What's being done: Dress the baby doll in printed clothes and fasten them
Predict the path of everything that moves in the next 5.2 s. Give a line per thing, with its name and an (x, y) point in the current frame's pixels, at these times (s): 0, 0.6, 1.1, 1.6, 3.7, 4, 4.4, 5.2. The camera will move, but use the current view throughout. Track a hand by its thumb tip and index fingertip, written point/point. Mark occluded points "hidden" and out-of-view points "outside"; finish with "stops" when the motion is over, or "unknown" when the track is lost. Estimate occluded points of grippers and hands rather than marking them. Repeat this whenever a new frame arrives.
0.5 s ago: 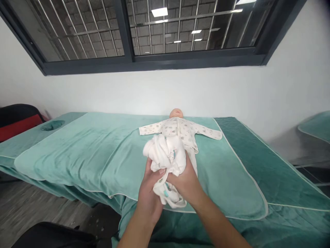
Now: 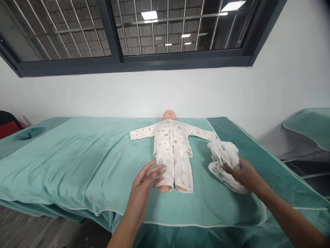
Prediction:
white baby clothes with teal prints: (194, 163) (223, 152) stops
left hand: (154, 169)/(156, 161) (165, 121)/(169, 118) (168, 122)/(170, 118) (168, 121)/(170, 119) (169, 124)/(173, 123) (168, 124)/(174, 124) (168, 125)/(175, 123) (169, 132)/(169, 131)

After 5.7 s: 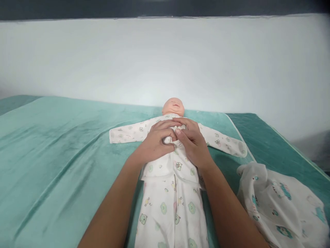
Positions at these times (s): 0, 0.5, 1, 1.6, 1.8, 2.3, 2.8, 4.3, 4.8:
white printed baby shirt: (173, 151) (172, 151) (172, 152) (173, 152) (173, 152) (173, 152) (172, 152) (165, 152) (163, 149)
left hand: (173, 146)/(177, 145) (177, 144)/(180, 147) (178, 145)/(177, 149) (180, 146)/(176, 147) (181, 147)/(177, 147) (180, 146)/(177, 148) (179, 144)/(174, 147) (169, 131)/(165, 136) (168, 129)/(164, 126)
right hand: (177, 130)/(172, 142) (180, 131)/(175, 140) (179, 131)/(175, 140) (185, 129)/(179, 138) (186, 128)/(179, 137) (194, 122)/(182, 125) (199, 121)/(187, 127) (206, 119)/(189, 122) (195, 121)/(188, 126)

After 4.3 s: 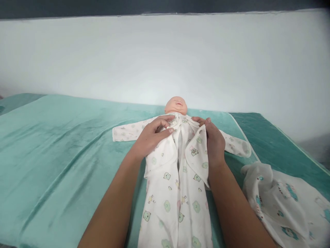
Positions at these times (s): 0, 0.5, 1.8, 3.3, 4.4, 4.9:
white printed baby shirt: (168, 150) (166, 147) (205, 147) (204, 153) (205, 144) (148, 150)
left hand: (172, 129)/(168, 134) (171, 128)/(167, 125) (153, 122)/(155, 119) (147, 127)/(158, 121) (145, 133)/(151, 121) (142, 126)/(143, 123)
right hand: (210, 118)/(192, 120) (199, 120)/(191, 124) (204, 125)/(198, 119) unknown

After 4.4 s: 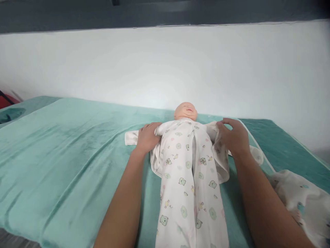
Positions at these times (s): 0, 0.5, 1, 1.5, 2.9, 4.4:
baby doll: (186, 140) (187, 143) (194, 144) (200, 147) (181, 142) (170, 136)
white printed baby shirt: (218, 150) (158, 154) (159, 158) (161, 158) (215, 157) (216, 155)
left hand: (157, 137)/(163, 126) (154, 130)/(154, 127) (148, 130)/(151, 127) (145, 138)/(148, 127) (147, 138)/(156, 125) (199, 129)/(203, 126)
right hand: (218, 124)/(217, 125) (159, 134)/(161, 133) (160, 135)/(163, 131) (167, 131)/(171, 129) (221, 137)/(215, 132) (229, 135)/(223, 133)

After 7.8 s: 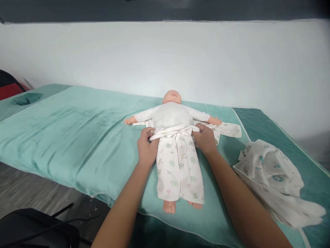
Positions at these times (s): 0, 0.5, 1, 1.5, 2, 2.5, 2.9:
baby doll: (174, 122) (174, 122) (173, 114) stops
white printed baby pants: (178, 164) (179, 163) (176, 146) (175, 148) (175, 150) (175, 150) (176, 152)
left hand: (157, 137)/(155, 131) (162, 133)/(156, 125) (167, 125)/(159, 114) (166, 127)/(162, 125) (158, 129)/(155, 129) (160, 132)/(160, 133) (164, 151)/(160, 157)
right hand: (192, 130)/(195, 134) (191, 130)/(190, 128) (186, 124)/(189, 119) (183, 130)/(189, 126) (186, 137)/(191, 139) (181, 142)/(189, 142) (187, 141)/(191, 142)

